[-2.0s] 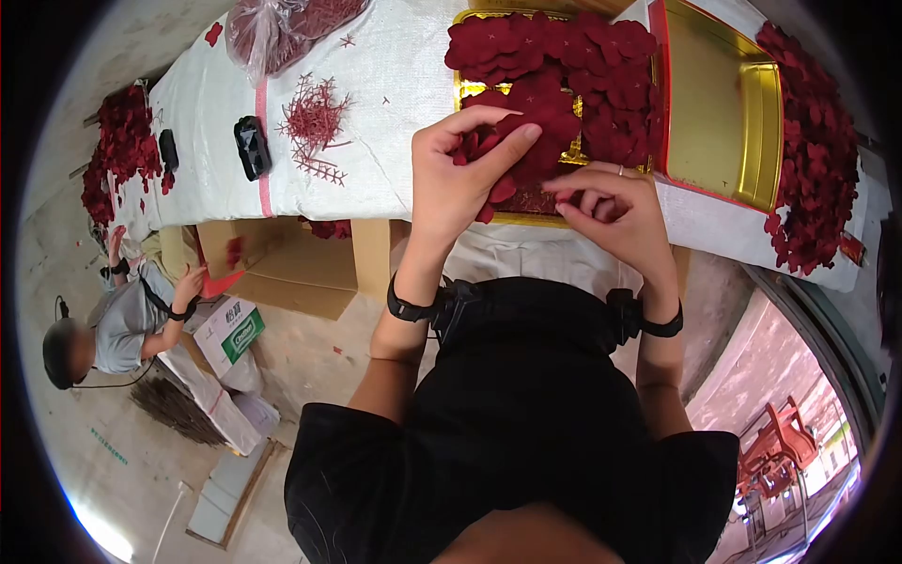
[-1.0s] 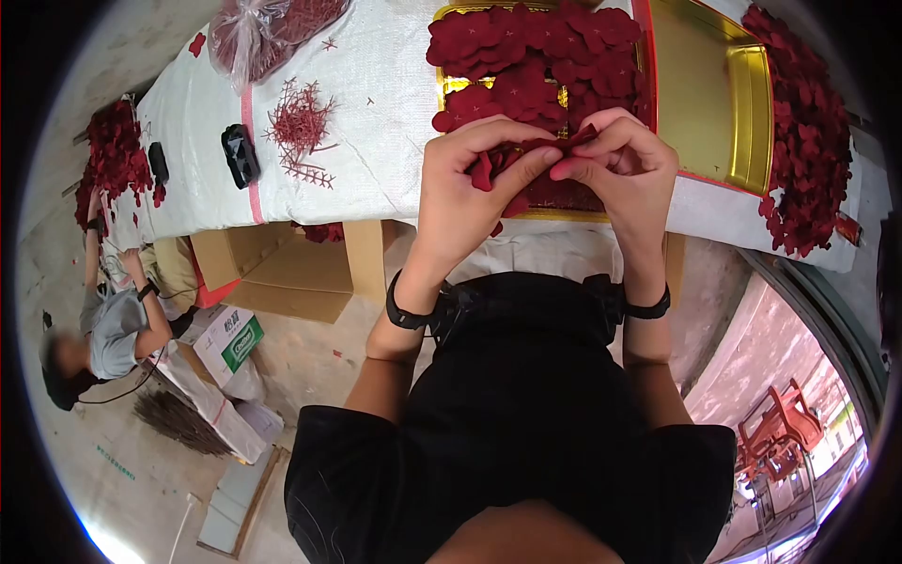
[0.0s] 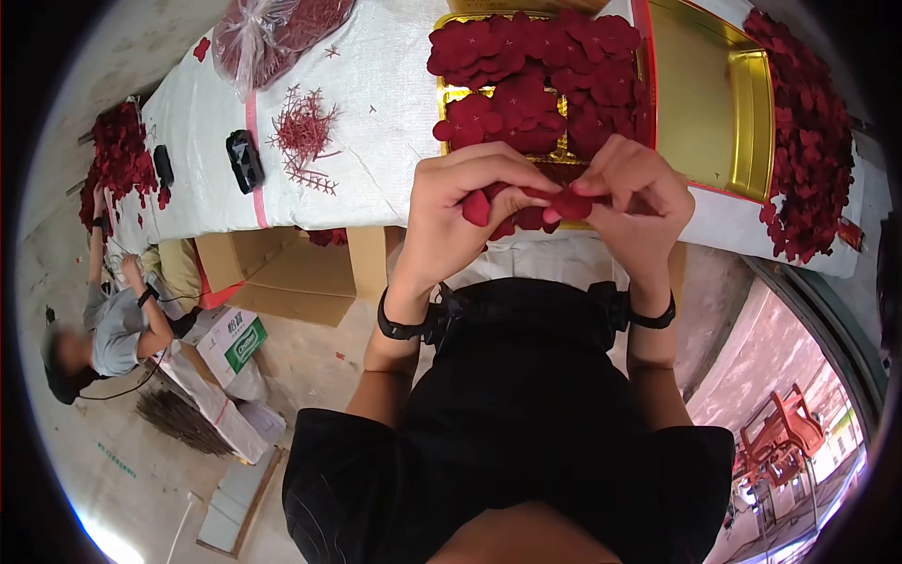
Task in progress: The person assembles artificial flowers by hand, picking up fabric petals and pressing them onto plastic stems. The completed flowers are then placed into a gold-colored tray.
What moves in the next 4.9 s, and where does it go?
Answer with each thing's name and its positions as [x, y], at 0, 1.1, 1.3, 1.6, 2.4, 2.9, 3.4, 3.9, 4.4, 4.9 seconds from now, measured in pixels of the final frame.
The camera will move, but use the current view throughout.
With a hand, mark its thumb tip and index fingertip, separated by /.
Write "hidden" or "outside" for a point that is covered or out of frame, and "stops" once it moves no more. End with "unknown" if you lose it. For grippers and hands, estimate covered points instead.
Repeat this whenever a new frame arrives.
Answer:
bunch of red fabric petals: [486, 209] [445, 187] [440, 185] [453, 184] [482, 184] [494, 195] [494, 196] [490, 210] [447, 192] [471, 178]
red fabric flower: [567, 203] [520, 112] [520, 115] [520, 115] hidden hidden hidden hidden hidden hidden
red fabric flower: hidden hidden hidden hidden [530, 132] [551, 158] [567, 160] [555, 192] [516, 117] [520, 112]
left hand: [536, 198]/[546, 183] [467, 150]/[460, 125] [454, 146]/[456, 133] [474, 142]/[471, 135] [524, 151]/[517, 140] [548, 175]/[544, 157] [548, 181]/[553, 161] [526, 193]/[538, 179] [429, 134]/[464, 141] [450, 120]/[480, 136]
right hand: [578, 196]/[607, 197] [527, 121]/[546, 90] [554, 137]/[570, 115] [553, 209]/[559, 200] [558, 174]/[566, 150] [558, 183]/[577, 163] [555, 188]/[570, 162] [549, 194]/[599, 184] [521, 113]/[531, 91] [491, 183]/[491, 156]

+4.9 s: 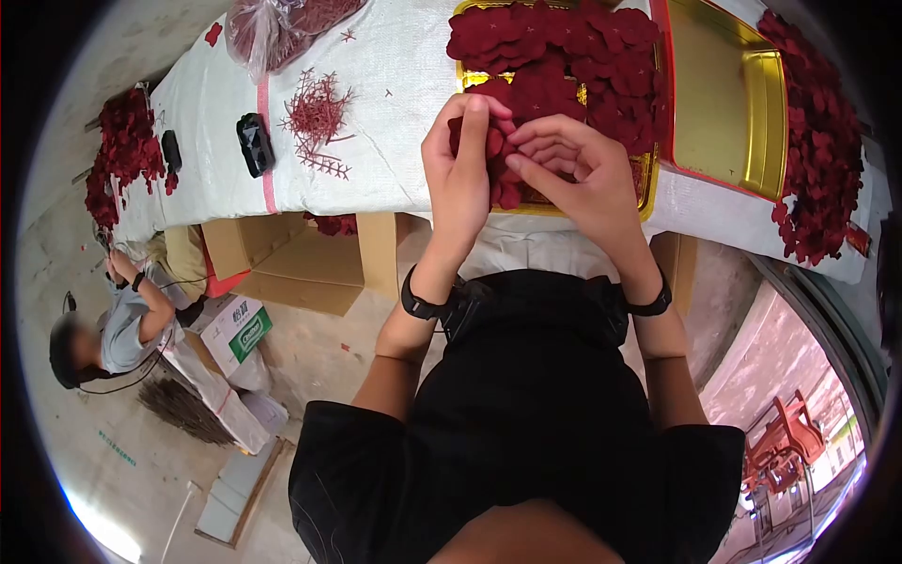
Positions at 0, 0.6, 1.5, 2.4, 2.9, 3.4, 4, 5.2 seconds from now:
red fabric flower: hidden [546, 140] [574, 118] [619, 144] [580, 141] [579, 137] [583, 139] [577, 119]
left hand: [474, 98]/[503, 117] [488, 93]/[509, 129] [539, 139]/[533, 118] [557, 136]/[548, 125] [551, 129]/[542, 119] [551, 135]/[541, 117] [567, 154]/[559, 124] [570, 154]/[555, 138]
right hand: [514, 165]/[514, 137] [576, 139]/[572, 122] [608, 163]/[599, 146] [634, 157]/[669, 134] [592, 155]/[603, 127] [601, 161]/[607, 102] [583, 172]/[582, 114] [589, 136]/[590, 113]

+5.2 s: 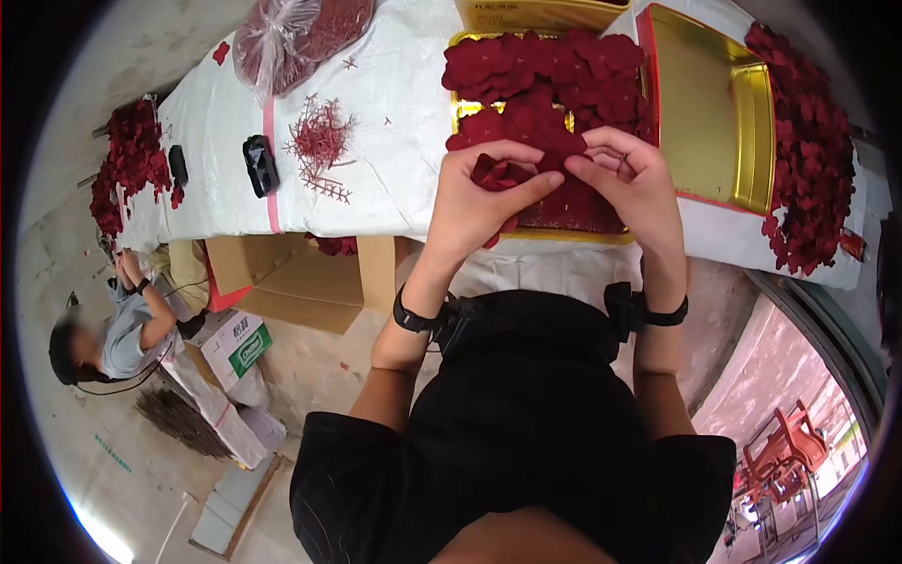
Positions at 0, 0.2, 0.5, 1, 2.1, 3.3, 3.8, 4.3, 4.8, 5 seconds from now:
bunch of red fabric petals: [496, 180] [495, 184] [497, 181] [479, 176] [482, 168] [507, 174] [497, 181] [501, 178] [489, 185] [493, 183]
red fabric flower: [561, 148] [559, 147] [561, 150] [540, 149] [549, 150] [574, 143] [577, 162] [576, 150] [556, 158] [558, 153]
left hand: [554, 182]/[540, 168] [556, 189]/[537, 171] [554, 180]/[540, 176] [529, 166]/[517, 162] [538, 153]/[525, 138] [565, 167]/[559, 155] [553, 180]/[551, 169] [552, 165]/[549, 152] [545, 183]/[533, 164] [544, 186]/[536, 172]
right hand: [572, 164]/[573, 142] [572, 158]/[573, 141] [573, 164]/[576, 147] [568, 222]/[564, 207] [583, 203]/[586, 189] [576, 154]/[593, 109] [570, 172]/[612, 173] [572, 162]/[604, 145] [558, 158]/[590, 135] [568, 161]/[594, 133]

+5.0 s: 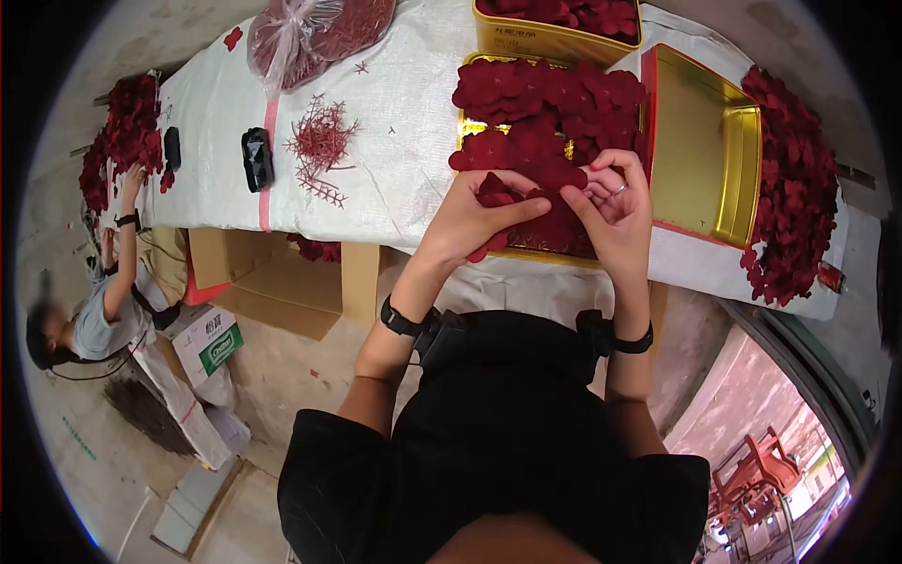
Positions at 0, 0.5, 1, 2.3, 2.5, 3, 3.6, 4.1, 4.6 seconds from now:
bunch of red fabric petals: [495, 202] [477, 194] [477, 183] [497, 190] [497, 193] [495, 193] [469, 231] [409, 195] [428, 182]
red fabric flower: [560, 179] [542, 157] hidden hidden hidden hidden hidden hidden hidden
red fabric flower: hidden hidden hidden [547, 144] [547, 150] [550, 150] [512, 204] [431, 136] [465, 130]
red fabric flower: hidden hidden hidden hidden hidden [581, 179] [551, 217] [529, 146] [543, 142]
left hand: [544, 209]/[536, 195] [529, 198]/[517, 183] [521, 173]/[508, 164] [555, 170]/[532, 178] [553, 176]/[531, 184] [554, 188]/[539, 177] [517, 221]/[504, 216] [436, 155]/[436, 160] [448, 143]/[454, 144]
right hand: [569, 187]/[596, 164] [562, 235]/[565, 224] [560, 240]/[559, 226] [574, 198]/[594, 195] [573, 196]/[596, 196] [571, 193]/[603, 153] [545, 216]/[576, 205] [530, 157]/[550, 129] [554, 165]/[565, 138]

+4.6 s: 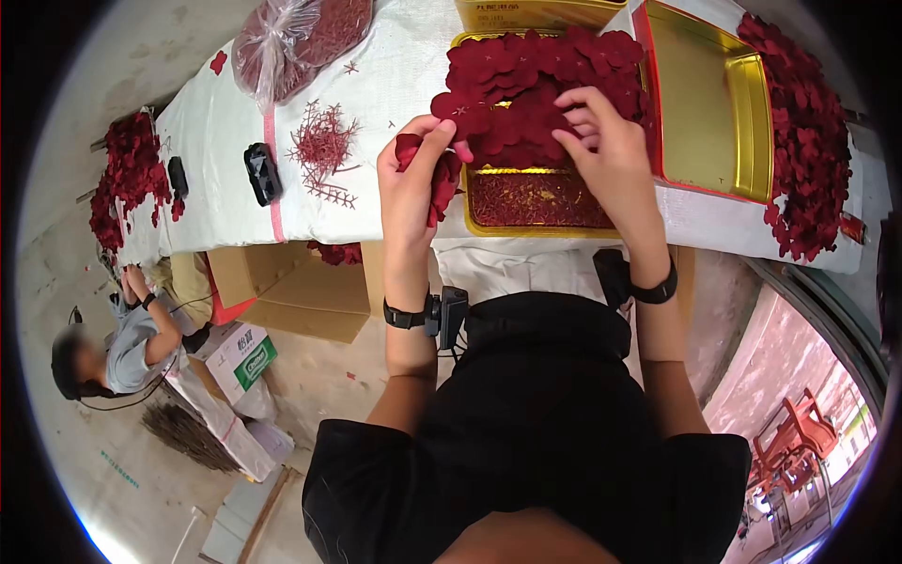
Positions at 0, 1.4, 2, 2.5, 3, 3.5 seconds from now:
bunch of red fabric petals: [430, 169] [449, 214] [442, 210] [416, 214] [458, 217] [468, 188]
left hand: [444, 127]/[451, 127] [507, 192]/[530, 142] [508, 195]/[531, 146] [488, 198]/[515, 159] [515, 197]/[532, 146] [469, 195]/[468, 156]
right hand: [560, 136]/[566, 106] [537, 110]/[539, 98] [572, 84]/[567, 78] [544, 105]/[547, 95] [548, 87]/[551, 76] [553, 130]/[555, 127]

